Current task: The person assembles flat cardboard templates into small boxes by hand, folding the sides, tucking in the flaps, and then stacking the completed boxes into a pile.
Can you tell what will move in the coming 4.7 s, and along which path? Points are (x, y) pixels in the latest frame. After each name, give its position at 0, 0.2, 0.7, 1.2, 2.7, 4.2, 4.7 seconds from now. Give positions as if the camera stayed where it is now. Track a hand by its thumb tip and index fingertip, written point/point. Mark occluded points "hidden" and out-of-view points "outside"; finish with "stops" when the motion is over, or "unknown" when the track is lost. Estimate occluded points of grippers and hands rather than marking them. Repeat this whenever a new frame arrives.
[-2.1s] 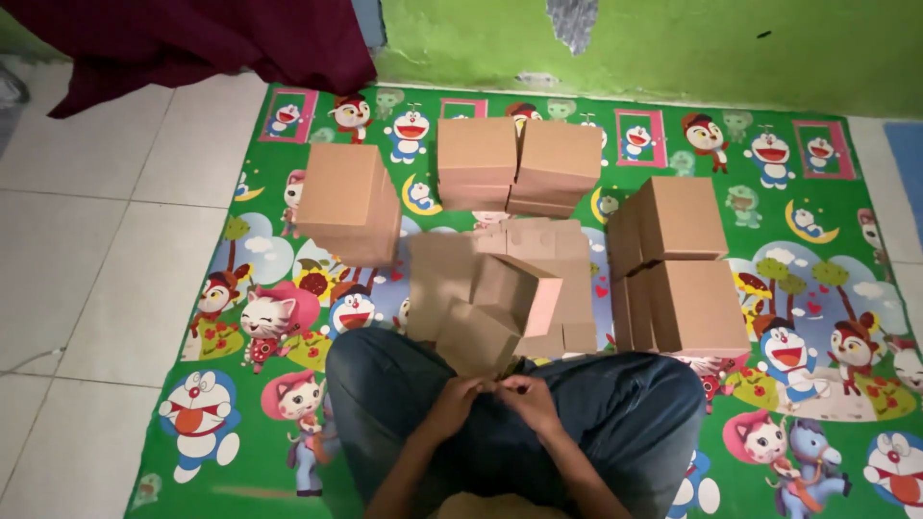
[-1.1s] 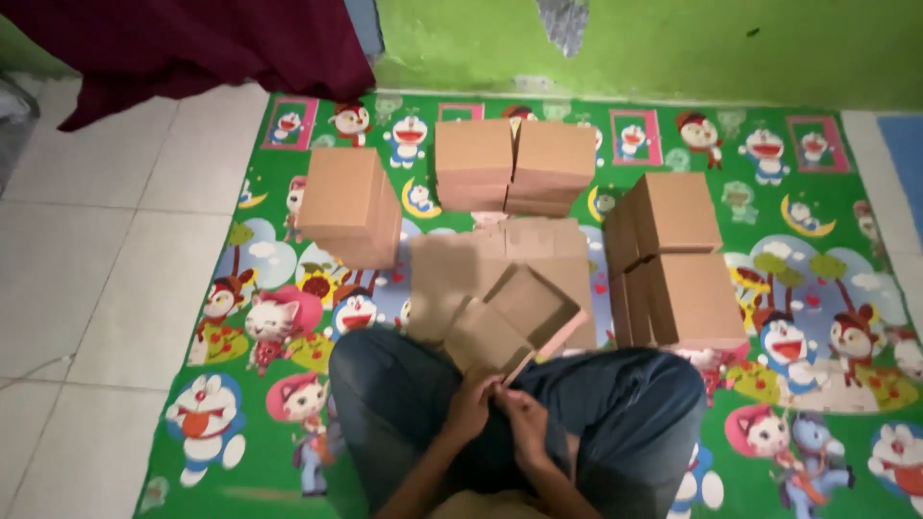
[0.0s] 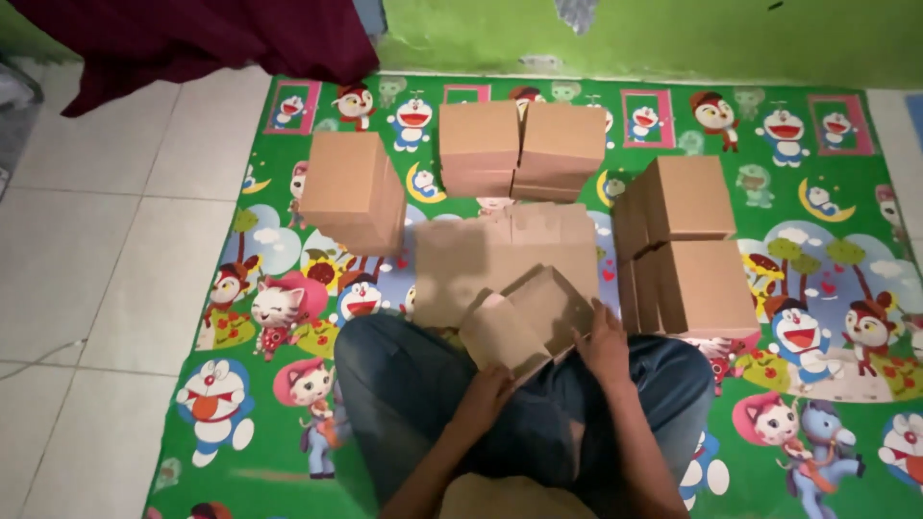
small brown cardboard box: (529, 321) (536, 329) (517, 309) (509, 319) (520, 340) (519, 326) (517, 323)
left hand: (510, 391)/(510, 383) (505, 374)/(504, 367) (501, 330)/(462, 308) (480, 355)/(465, 328) (473, 319)/(475, 310) (494, 336)/(478, 334) (489, 325)/(476, 326)
right hand: (578, 332)/(594, 299) (600, 341)/(598, 327) (519, 367)/(530, 343) (547, 310)/(574, 286) (568, 330)/(562, 314) (541, 334)/(552, 336) (544, 332)/(551, 331)

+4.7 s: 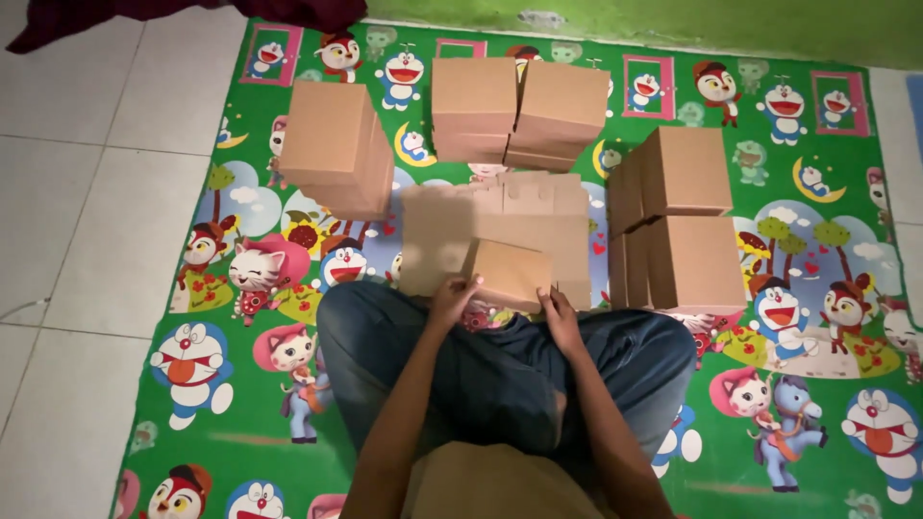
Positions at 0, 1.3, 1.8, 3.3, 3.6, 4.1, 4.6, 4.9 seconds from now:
small brown cardboard box: (511, 275) (504, 280) (502, 275) (478, 54) (483, 56) (478, 69) stops
flat cardboard box template: (495, 232) (495, 232) (495, 232) (495, 232) (495, 232) (495, 232) (503, 252) (500, 243)
left hand: (483, 277)/(469, 278) (484, 283)/(466, 282) (477, 270)/(461, 277) (476, 279)/(487, 277) (477, 279)/(487, 277) (464, 275)/(463, 269) (446, 267)/(421, 262) (433, 270)/(417, 256)
right hand: (539, 285)/(544, 284) (536, 294)/(540, 285) (537, 296)/(542, 283) (522, 61)/(517, 84) (529, 62)/(526, 83) (576, 210)/(594, 205) (564, 284)/(582, 264) (578, 280)/(590, 259)

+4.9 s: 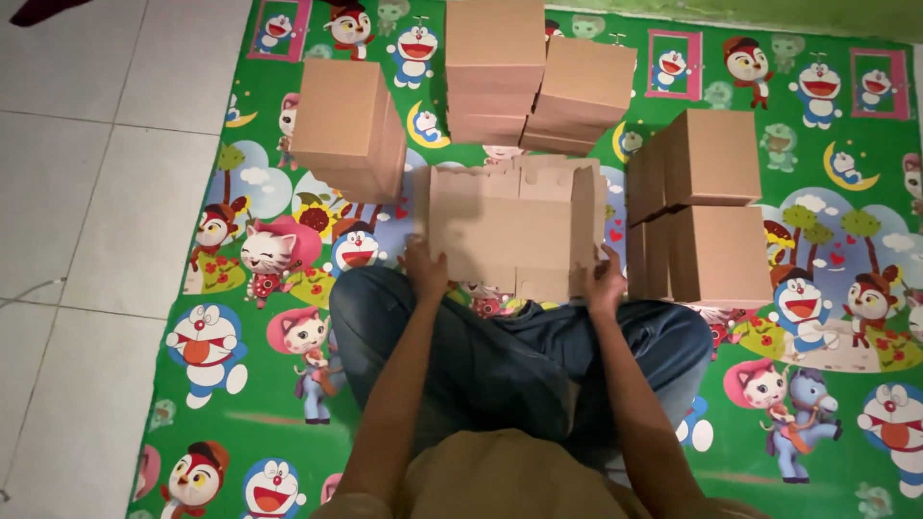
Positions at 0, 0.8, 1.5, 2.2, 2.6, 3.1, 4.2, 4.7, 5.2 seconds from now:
flat cardboard box template: (511, 231) (500, 236) (505, 228) (466, 220) (458, 220) (459, 225) (468, 231) stops
left hand: (441, 255)/(425, 242) (434, 262)/(430, 244) (445, 263)/(432, 247) (450, 262)/(435, 248) (449, 263)/(446, 256) (471, 265)/(465, 238) (451, 282)/(428, 247) (446, 256)/(439, 247) (459, 265)/(447, 241)
right hand: (586, 269)/(599, 248) (552, 288)/(549, 263) (555, 225)/(558, 230) (470, 250)/(486, 228) (456, 255)/(473, 232) (481, 261)/(482, 224) stops

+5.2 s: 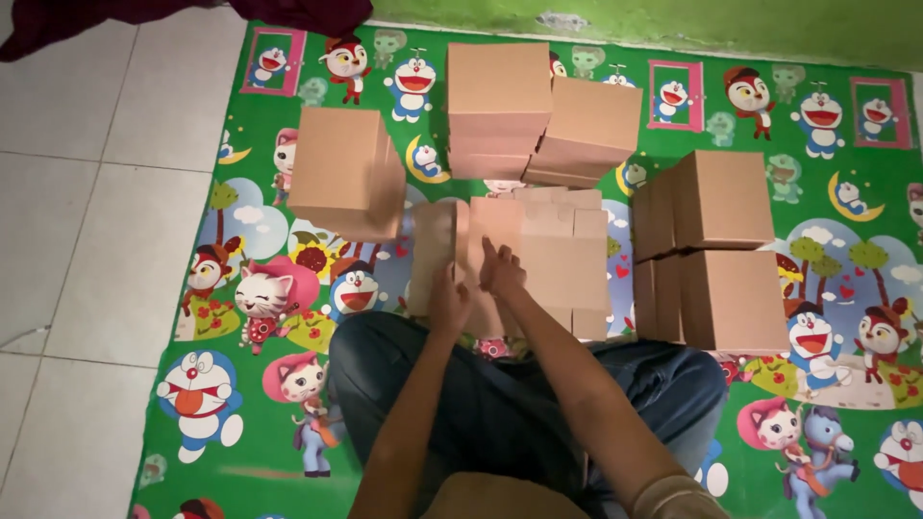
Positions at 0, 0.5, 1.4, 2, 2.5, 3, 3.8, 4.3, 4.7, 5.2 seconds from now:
flat cardboard box template: (469, 261) (473, 268) (501, 297) (502, 295) (499, 288) (509, 279) (504, 275) (506, 281) stops
left hand: (463, 284)/(450, 260) (460, 296)/(449, 266) (495, 315)/(499, 287) (498, 325)/(484, 274) (524, 320)/(482, 277) (459, 308)/(440, 279) (504, 330)/(509, 312) (506, 307)/(488, 289) (497, 332)/(493, 304) (491, 326)/(495, 318)
right hand: (481, 285)/(487, 237) (502, 290)/(513, 255) (520, 328)/(535, 297) (526, 332)/(540, 298) (517, 339)/(537, 305) (580, 326)/(589, 299) (574, 310)/(580, 307) (558, 322)/(560, 326) (547, 325)/(557, 327) (544, 319)/(567, 318)

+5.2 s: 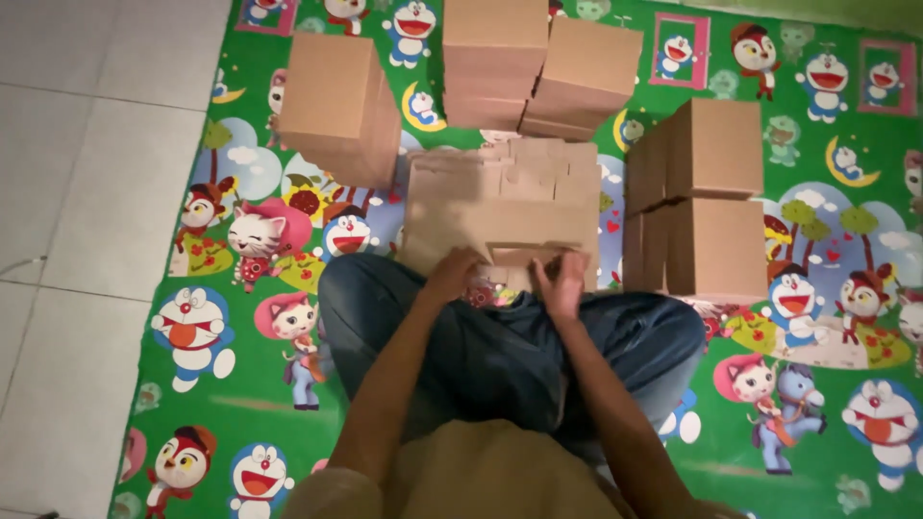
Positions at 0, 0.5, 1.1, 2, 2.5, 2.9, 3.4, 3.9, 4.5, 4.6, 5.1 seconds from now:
flat cardboard box template: (500, 223) (498, 224) (499, 225) (505, 230) (503, 224) (504, 225) (499, 229) (496, 229) (493, 256) (488, 261) (491, 270)
left hand: (478, 268)/(483, 261) (464, 266)/(453, 248) (467, 263)/(457, 247) (415, 248)/(416, 236) (409, 270)/(416, 235) (411, 240)/(394, 226) (408, 243)/(393, 234) (403, 248)/(399, 234) (463, 251)/(466, 204) (461, 262)/(472, 205) (472, 268)/(489, 242)
right hand: (530, 261)/(553, 260) (518, 270)/(523, 261) (496, 283)/(488, 257) (446, 283)/(435, 263) (457, 271)/(463, 265) (454, 250)/(450, 224) (450, 256)/(445, 228) (484, 227)/(495, 208) (554, 250)/(548, 208) (553, 232)/(551, 216) (540, 271)/(542, 252)

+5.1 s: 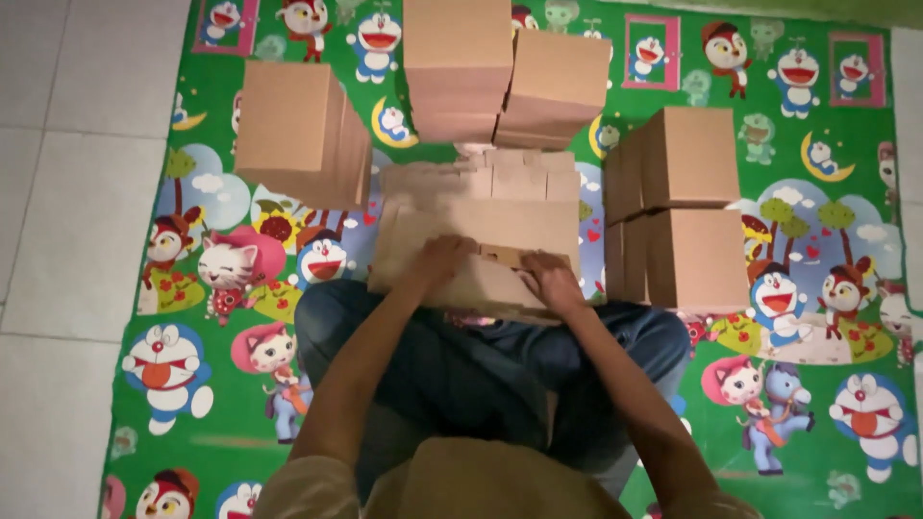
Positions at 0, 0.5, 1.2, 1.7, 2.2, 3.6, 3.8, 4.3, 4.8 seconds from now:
flat cardboard box template: (473, 274) (481, 266) (484, 263) (489, 269) (487, 260) stops
left hand: (454, 273)/(470, 246) (471, 283)/(489, 249) (479, 294)/(498, 242) (478, 272)/(498, 239) (428, 188)/(429, 186) (423, 259)/(430, 227) (416, 255)/(414, 226) (455, 243)/(426, 226) (488, 248)/(455, 249)
right hand: (521, 273)/(522, 254) (512, 285)/(510, 255) (515, 304)/(517, 249) (516, 306)/(519, 247) (532, 265)/(526, 244) (526, 282)/(522, 245) (525, 285)/(523, 246) (525, 287)/(524, 245) (513, 267)/(513, 242)

